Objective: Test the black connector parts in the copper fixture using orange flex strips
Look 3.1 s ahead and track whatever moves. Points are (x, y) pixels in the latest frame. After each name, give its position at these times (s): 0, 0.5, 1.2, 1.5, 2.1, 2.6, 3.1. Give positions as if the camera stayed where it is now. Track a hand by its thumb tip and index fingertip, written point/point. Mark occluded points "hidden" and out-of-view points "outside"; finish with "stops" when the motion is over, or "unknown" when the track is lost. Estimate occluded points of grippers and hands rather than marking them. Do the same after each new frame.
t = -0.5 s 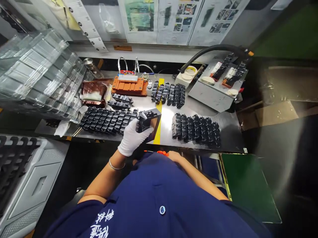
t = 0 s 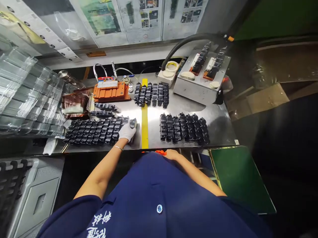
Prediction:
orange air blow gun: (160, 153) (163, 155) (129, 165) (109, 175) (86, 196) (86, 199) (88, 186)
black connector part: (163, 127) (161, 126) (102, 172) (73, 192) (71, 207) (75, 195) (74, 199)
left hand: (135, 127)/(131, 128) (168, 127)/(166, 123) (86, 192)/(83, 179) (51, 217)/(53, 202) (54, 207)/(63, 204) (61, 199)/(60, 193) (61, 202)/(64, 195)
right hand: (158, 156)/(165, 159) (162, 160)/(168, 163) (128, 171)/(138, 166) (107, 182)/(120, 177) (81, 206)/(101, 190) (80, 209)/(100, 192) (81, 196)/(100, 183)

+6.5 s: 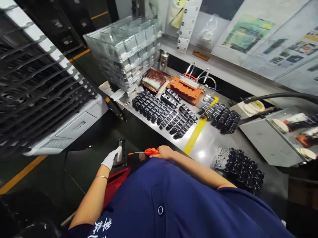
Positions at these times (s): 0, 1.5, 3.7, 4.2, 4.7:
orange air blow gun: (150, 152) (142, 146) (178, 161) (167, 152) (145, 129)
black connector part: (121, 153) (116, 145) (168, 111) (168, 108) (168, 108)
left hand: (122, 147)/(121, 148) (113, 140)/(114, 142) (171, 105)/(168, 105) (153, 129)/(149, 132) (139, 132)/(141, 130)
right hand: (149, 157)/(159, 157) (136, 153)/(145, 153) (181, 163)/(185, 171) (165, 152)/(171, 159) (136, 127)/(139, 128)

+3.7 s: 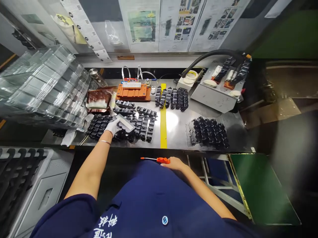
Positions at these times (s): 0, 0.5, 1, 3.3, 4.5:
orange air blow gun: (162, 161) (147, 162) (116, 157) (53, 147) (53, 147)
clear plastic tray: (32, 79) (32, 79) (32, 79) (40, 82) (41, 82)
left hand: (121, 119)/(120, 120) (119, 152)/(117, 158) (105, 166)/(107, 162) unknown
right hand: (161, 165)/(168, 168) (139, 168)/(148, 169) (96, 166)/(102, 162) outside outside

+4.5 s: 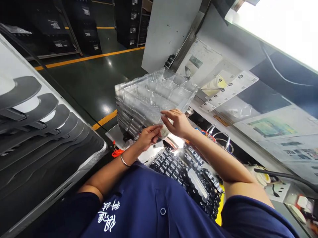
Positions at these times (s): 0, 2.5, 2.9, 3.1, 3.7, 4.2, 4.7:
clear plastic tray: (158, 96) outside (137, 4) outside (157, 91) (163, 94) (163, 94)
orange flex strip: hidden hidden hidden hidden hidden (184, 131) (191, 141)
left hand: (162, 129)/(163, 127) (148, 138)/(146, 138) (136, 137)/(135, 137) (133, 133)/(131, 132) (162, 117)/(163, 114) (190, 156)/(191, 151) (190, 142)/(188, 144)
right hand: (162, 117)/(159, 114) outside outside/(161, 12) outside/(174, 20) (160, 128)/(160, 119) (186, 133)/(186, 132) (186, 145)/(183, 145)

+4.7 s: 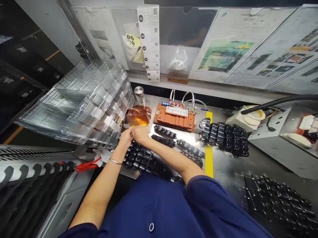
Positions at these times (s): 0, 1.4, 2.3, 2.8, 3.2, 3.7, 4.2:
orange flex strip: (138, 124) (200, 128) (196, 122) (183, 115) (177, 110) stops
clear backing film: hidden (127, 131) (125, 138) stops
left hand: (134, 126)/(134, 129) (128, 124)/(126, 125) (205, 114)/(208, 116) (177, 109)/(178, 118) (168, 112)/(167, 112) stops
right hand: (134, 130)/(135, 131) (202, 133)/(201, 135) (203, 131)/(200, 132) (196, 120)/(196, 121) (187, 117)/(188, 118) stops

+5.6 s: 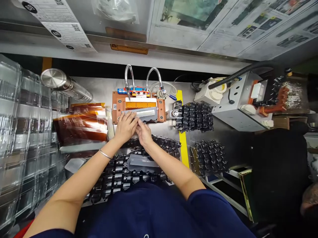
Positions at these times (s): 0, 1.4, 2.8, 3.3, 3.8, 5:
black connector part: (143, 116) (141, 109) hidden hidden hidden hidden
orange flex strip: hidden hidden (75, 142) (76, 169) (146, 195) (195, 181)
left hand: (137, 123)/(139, 119) (131, 117)/(122, 112) unknown
right hand: (138, 121)/(139, 122) (153, 123)/(156, 110) (80, 157)/(79, 148) (85, 191)/(81, 177) (146, 208)/(140, 205) (201, 197)/(196, 189)

